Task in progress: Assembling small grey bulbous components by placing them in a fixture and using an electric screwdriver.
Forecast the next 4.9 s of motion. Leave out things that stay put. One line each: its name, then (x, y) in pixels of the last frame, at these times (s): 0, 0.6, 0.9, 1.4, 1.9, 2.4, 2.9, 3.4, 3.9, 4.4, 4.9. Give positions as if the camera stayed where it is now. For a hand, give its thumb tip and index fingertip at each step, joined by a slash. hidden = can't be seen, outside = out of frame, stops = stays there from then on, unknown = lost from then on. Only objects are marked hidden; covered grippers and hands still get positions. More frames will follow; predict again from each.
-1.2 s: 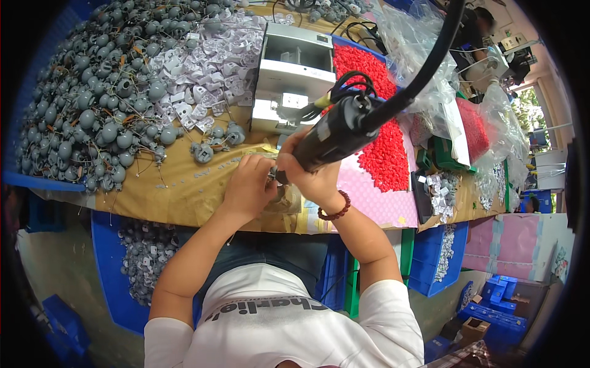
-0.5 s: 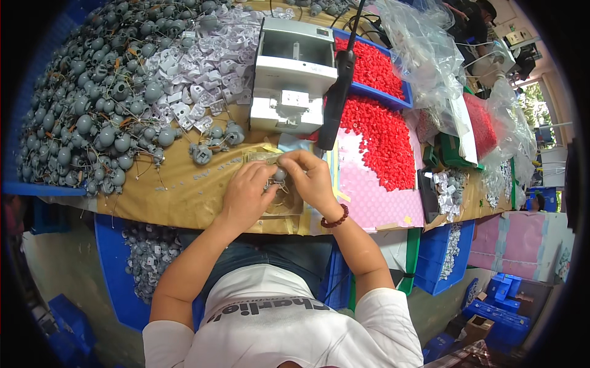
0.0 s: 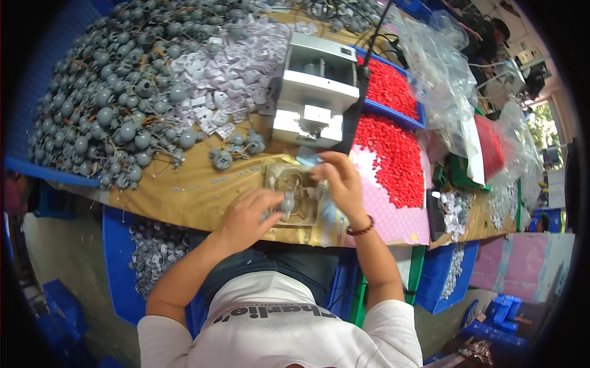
grey bulbous component with wires: (254, 143) (254, 143) (254, 143) (254, 143) (254, 143) (259, 212) (268, 222) (274, 220) (273, 217) hidden hidden
small white plastic bracket: hidden (226, 130) (222, 130) (284, 203) (288, 189) stops
left hand: (274, 221)/(276, 204) (217, 142)/(215, 132) (216, 133)/(213, 122) (277, 209)/(278, 195) (276, 191)/(268, 163) (266, 174)/(275, 185) (280, 228)/(281, 213) (279, 224)/(283, 210) (274, 221)/(279, 208) (275, 209)/(287, 188) (280, 206)/(290, 190)
right hand: (325, 165)/(320, 157) (376, 167)/(372, 166) (383, 170)/(383, 167) (366, 171)/(365, 164) (295, 199)/(294, 193) (309, 189)/(312, 175) (303, 206)/(300, 200) (295, 206)/(289, 192) (299, 211)/(291, 197) (307, 209)/(296, 193) (328, 199)/(328, 189)

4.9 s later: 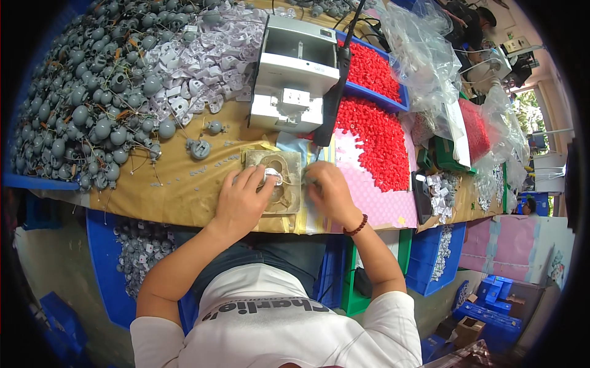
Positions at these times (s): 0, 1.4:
right hand: (311, 185)/(310, 174) (277, 177)/(274, 157)

